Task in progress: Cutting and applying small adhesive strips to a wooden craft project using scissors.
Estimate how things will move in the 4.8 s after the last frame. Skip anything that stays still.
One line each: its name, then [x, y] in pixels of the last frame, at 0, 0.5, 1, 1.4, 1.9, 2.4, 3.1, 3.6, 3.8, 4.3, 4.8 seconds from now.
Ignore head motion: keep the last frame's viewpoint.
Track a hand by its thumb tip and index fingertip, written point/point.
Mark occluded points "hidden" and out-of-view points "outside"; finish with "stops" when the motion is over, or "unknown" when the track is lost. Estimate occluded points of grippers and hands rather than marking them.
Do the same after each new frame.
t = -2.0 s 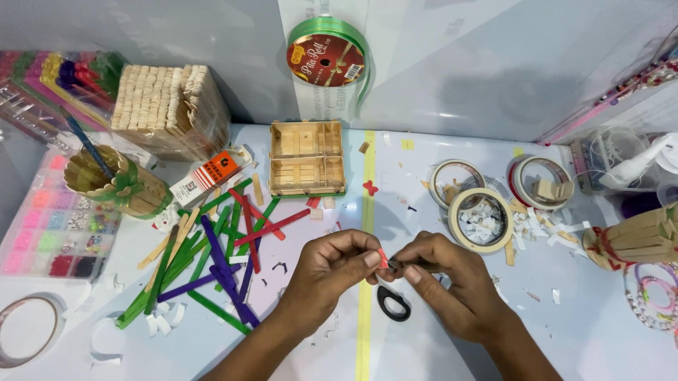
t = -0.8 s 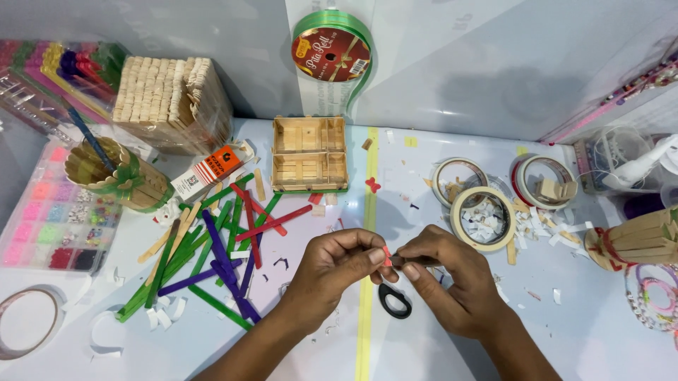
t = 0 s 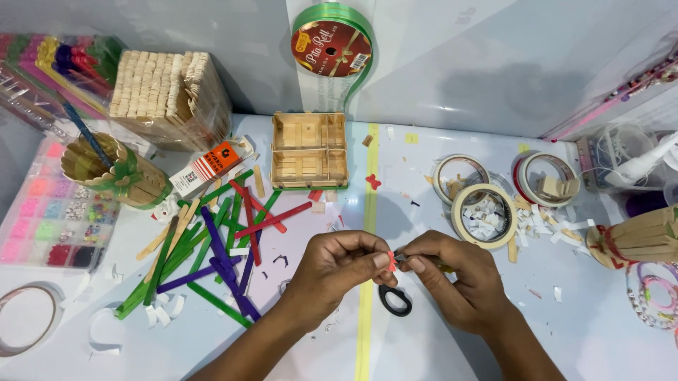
right hand: [416, 262]/[401, 255] [412, 263]/[400, 256] [409, 265]/[398, 260] [410, 267]/[396, 265] [413, 268]/[408, 258] [401, 262]/[404, 254] [401, 255]/[406, 253] [409, 249]/[406, 246] [409, 250]/[398, 241] [395, 261]/[397, 263] [399, 261]/[404, 266]

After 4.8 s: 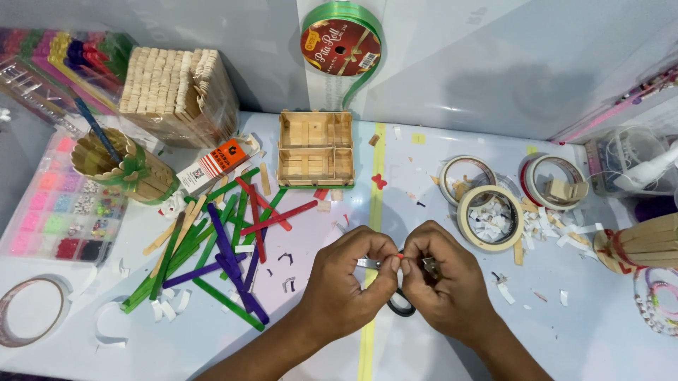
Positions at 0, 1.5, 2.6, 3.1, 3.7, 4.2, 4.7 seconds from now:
small red cutout with white adhesive backing: [399, 257] [371, 225] [385, 260] [388, 261] [386, 256] stops
yellow utility knife: [430, 267] [409, 258] [431, 270] [434, 268] [436, 259] stops
left hand: [394, 262]/[390, 262] [365, 230]/[370, 223] [382, 252]/[388, 258] [386, 254]/[390, 260] [382, 252]/[388, 258] stops
right hand: [405, 262]/[410, 267] [407, 241]/[384, 222] [401, 261]/[402, 248] [403, 266]/[398, 254] [403, 263]/[407, 263] [401, 263]/[402, 258] [404, 259]/[408, 261]

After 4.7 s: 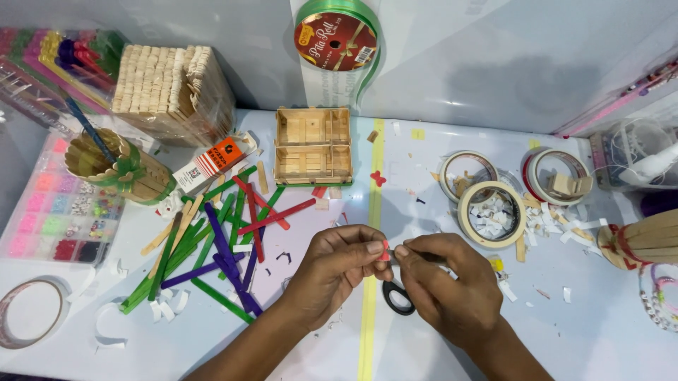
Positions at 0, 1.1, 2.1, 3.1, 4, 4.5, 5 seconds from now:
small red cutout with white adhesive backing: [385, 252] [389, 273] [385, 241] [376, 239] [369, 224] [383, 238] [384, 234]
yellow utility knife: [439, 260] [439, 274] [408, 303] [412, 246] [429, 240] [438, 237] [438, 237]
left hand: [379, 247]/[386, 253] [387, 266]/[384, 276] [379, 240]/[382, 240] [370, 238]/[377, 241] [368, 229]/[361, 194] [382, 243]/[375, 202] [385, 242]/[388, 241]
right hand: [403, 259]/[406, 260] [397, 280]/[392, 263] [413, 249]/[394, 237] [412, 253]/[406, 214] [405, 231]/[401, 220] [391, 240]/[388, 241] [396, 237]/[389, 239]

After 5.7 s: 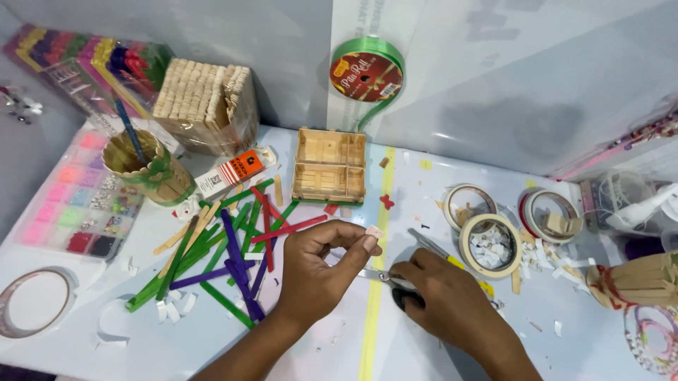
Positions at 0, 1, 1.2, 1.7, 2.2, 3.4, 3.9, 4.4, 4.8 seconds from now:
small red cutout with white adhesive backing: [373, 233] [357, 221] [356, 220] [356, 219] [355, 225] [365, 233] stops
black-handled scissors: [388, 278] [385, 256] [383, 260] [383, 261] [382, 261] [382, 260] [381, 260] stops
left hand: [372, 239]/[374, 244] [354, 229]/[360, 230] [354, 230]/[360, 226] [356, 228]/[361, 228] [356, 230]/[358, 231] [365, 236]/[368, 241] stops
right hand: [409, 298]/[393, 274] [390, 289]/[387, 239] [391, 296]/[389, 246] [391, 290]/[386, 250] [388, 296]/[383, 252] stops

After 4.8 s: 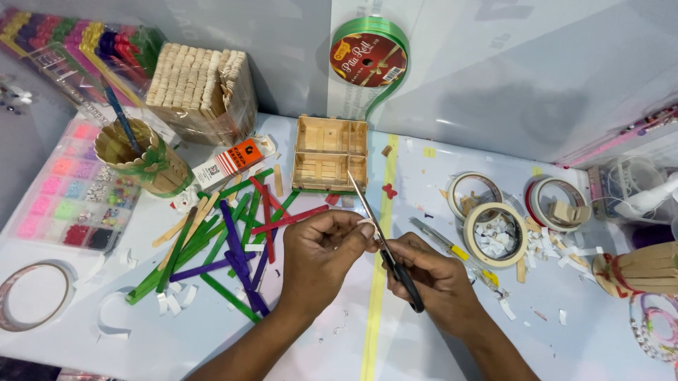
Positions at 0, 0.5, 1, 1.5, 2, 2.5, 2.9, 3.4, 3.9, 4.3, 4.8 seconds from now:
right hand: [389, 285]/[382, 241] [402, 281]/[389, 243] [399, 285]/[389, 241] [395, 287]/[388, 240] [398, 287]/[388, 243] [388, 284]/[385, 236] [389, 286]/[384, 240] [389, 286]/[383, 239] [393, 286]/[386, 240] [398, 287]/[389, 240] [387, 284]/[379, 240]

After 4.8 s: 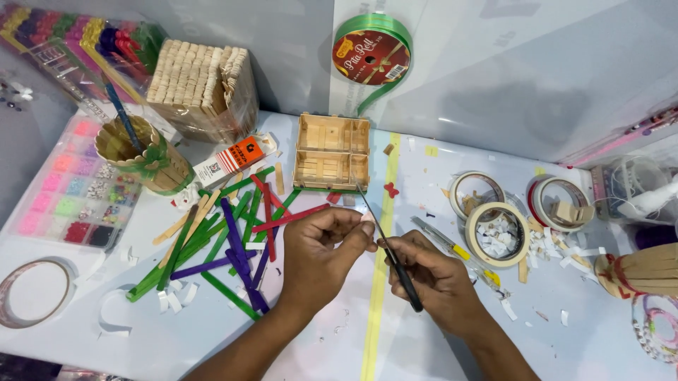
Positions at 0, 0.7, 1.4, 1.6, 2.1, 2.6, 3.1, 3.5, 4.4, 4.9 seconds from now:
left hand: [371, 224]/[372, 228] [376, 238]/[378, 240] [370, 243]/[375, 243] [369, 243]/[372, 246] [372, 229]/[372, 229] [369, 224]/[372, 224] [371, 224]/[373, 228] [370, 223]/[373, 228] [374, 232]/[375, 232] [373, 233]/[374, 233]
right hand: [389, 284]/[381, 239] [398, 293]/[388, 243] [400, 294]/[388, 244] [399, 291]/[388, 243] [394, 284]/[385, 238] [389, 281]/[383, 236] [389, 285]/[383, 237] [391, 281]/[382, 237] [397, 285]/[389, 240] [397, 284]/[389, 240]

